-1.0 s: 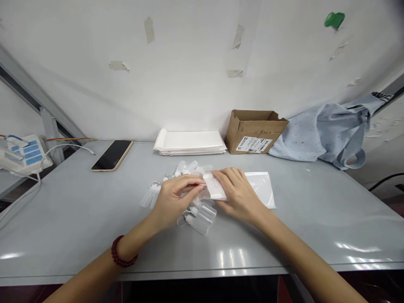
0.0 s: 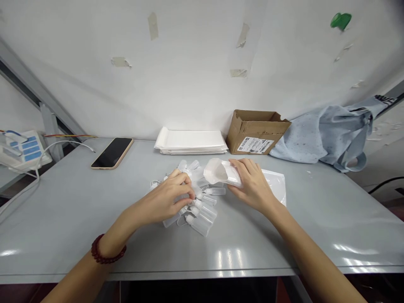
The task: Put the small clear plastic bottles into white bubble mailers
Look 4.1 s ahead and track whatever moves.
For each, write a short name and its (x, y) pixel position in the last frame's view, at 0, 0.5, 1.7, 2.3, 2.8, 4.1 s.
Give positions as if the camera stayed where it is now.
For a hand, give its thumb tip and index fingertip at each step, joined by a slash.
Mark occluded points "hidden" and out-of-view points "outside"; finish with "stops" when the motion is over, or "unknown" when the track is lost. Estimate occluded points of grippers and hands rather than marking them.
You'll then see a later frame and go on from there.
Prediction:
white bubble mailer: (246, 178) (243, 185) (229, 187) (236, 188) (246, 199) (249, 164)
small clear plastic bottle: (206, 199) (203, 182) hidden hidden hidden hidden
left hand: (191, 198)/(194, 203) (192, 180)/(197, 183) (198, 177)/(193, 190) (201, 193)/(215, 190) (201, 194)/(213, 194) (219, 153)/(215, 149)
right hand: (230, 182)/(227, 164) (224, 189)/(217, 170) (225, 191)/(208, 177) (223, 189)/(211, 185) (231, 208)/(215, 205) (240, 172)/(227, 165)

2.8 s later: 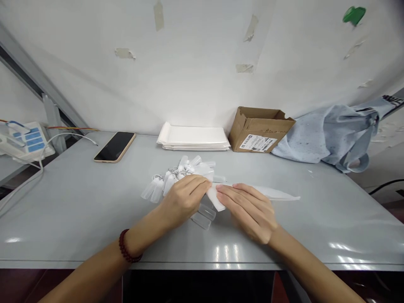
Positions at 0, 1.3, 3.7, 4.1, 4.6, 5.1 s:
white bubble mailer: (249, 194) (252, 161) hidden (268, 162) stops
white bubble mailer: (194, 135) (194, 135) (212, 159) (204, 162) (205, 155) (207, 162)
left hand: (203, 189)/(215, 190) (220, 150)/(216, 145) (210, 171)/(210, 173) (216, 181)/(216, 184) (206, 168)/(205, 165) (192, 164)/(193, 158)
right hand: (232, 204)/(217, 200) (241, 170)/(229, 162) unknown

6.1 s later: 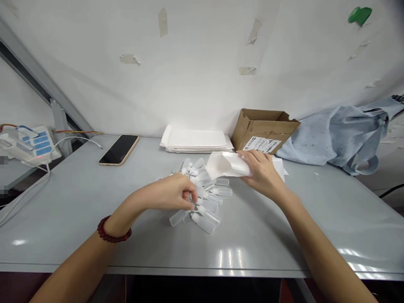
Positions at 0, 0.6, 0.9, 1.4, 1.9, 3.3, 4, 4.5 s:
white bubble mailer: (245, 167) (247, 168) (246, 169) (243, 175) (245, 170) (241, 174) (241, 178) (246, 169)
small clear plastic bottle: (209, 215) (214, 188) (209, 169) hidden hidden hidden hidden hidden
small clear plastic bottle: (179, 217) (179, 217) (179, 217) (179, 217) (180, 218) (207, 166) hidden hidden
left hand: (194, 207)/(196, 208) (204, 180)/(202, 183) (198, 162)/(197, 163) (212, 177)/(220, 176) (187, 205)/(173, 214) (200, 165)/(199, 160) (209, 182)/(212, 189) (209, 218)/(203, 217)
right hand: (243, 171)/(237, 156) (246, 174)/(238, 158) (245, 176)/(236, 159) (236, 183)/(228, 165) (242, 177)/(235, 160) (238, 182)/(230, 164) (233, 184)/(225, 166) (244, 175)/(238, 158)

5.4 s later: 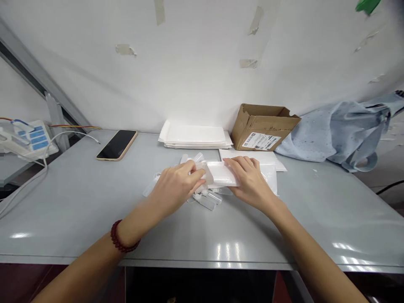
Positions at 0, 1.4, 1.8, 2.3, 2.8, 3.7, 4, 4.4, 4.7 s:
white bubble mailer: (240, 175) (231, 173) (229, 172) (230, 170) (237, 173) (239, 182) (259, 168) (267, 155) (256, 156)
left hand: (202, 178)/(199, 178) (203, 169)/(196, 186) (203, 165)/(195, 185) (200, 162)/(193, 181) (209, 179)/(216, 176) (202, 179)/(210, 180) (209, 175)/(209, 184) (233, 159)/(231, 168) (235, 159)/(234, 159)
right hand: (232, 179)/(224, 163) (226, 176)/(221, 155) (228, 177)/(219, 159) (227, 176)/(213, 165) (227, 179)/(214, 173) (230, 182)/(224, 180) (219, 176)/(224, 162) (246, 158)/(231, 146) (247, 159)/(243, 150)

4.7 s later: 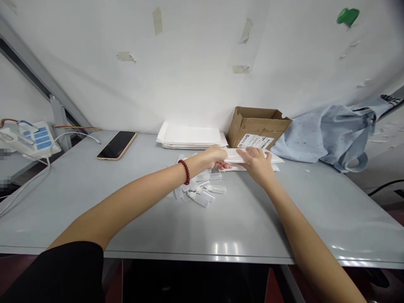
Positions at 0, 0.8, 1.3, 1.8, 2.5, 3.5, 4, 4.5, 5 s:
white bubble mailer: (192, 135) (192, 135) (193, 134) (201, 138) (218, 158) (242, 169) (239, 173) stops
left hand: (229, 159)/(229, 159) (194, 142)/(193, 138) (189, 140)/(192, 141) (210, 147)/(210, 153) (196, 157)/(197, 153) (188, 167)/(190, 168) (183, 167)/(187, 169) (180, 173)/(182, 174) (175, 170)/(178, 172)
right hand: (242, 159)/(238, 150) (232, 169)/(240, 148) (230, 173)/(237, 148) (228, 161)/(228, 146) (240, 162)/(235, 161) (225, 174)/(223, 154) (225, 180)/(220, 159) stops

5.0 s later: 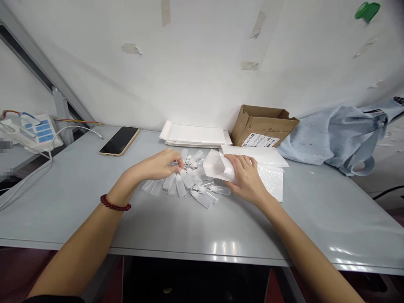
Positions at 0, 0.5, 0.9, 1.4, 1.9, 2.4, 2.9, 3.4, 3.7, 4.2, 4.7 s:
white bubble mailer: (244, 173) (244, 173) (243, 174) (242, 177) (243, 177) (242, 177) (240, 179) (242, 182) (243, 182) stops
small clear plastic bottle: (194, 177) (195, 166) (201, 164) hidden hidden hidden hidden hidden hidden hidden hidden
small clear plastic bottle: (186, 179) (186, 179) (186, 179) (186, 179) (186, 179) (196, 170) (210, 171) hidden hidden hidden hidden
left hand: (178, 168)/(181, 170) (185, 156)/(184, 160) (190, 154)/(190, 158) (198, 159)/(205, 160) (179, 174)/(186, 173) (191, 166)/(192, 165) (204, 172)/(206, 168) (212, 177)/(216, 178) (212, 179)/(219, 181) (207, 174)/(206, 180) (207, 178)/(210, 183)
right hand: (228, 178)/(223, 158) (229, 179)/(224, 158) (228, 179)/(224, 157) (223, 180)/(221, 159) (224, 179)/(224, 157) (224, 181)/(222, 158) (219, 183)/(218, 160) (218, 185)/(214, 163) (218, 184)/(215, 163) (218, 185)/(214, 163) (215, 186)/(210, 165)

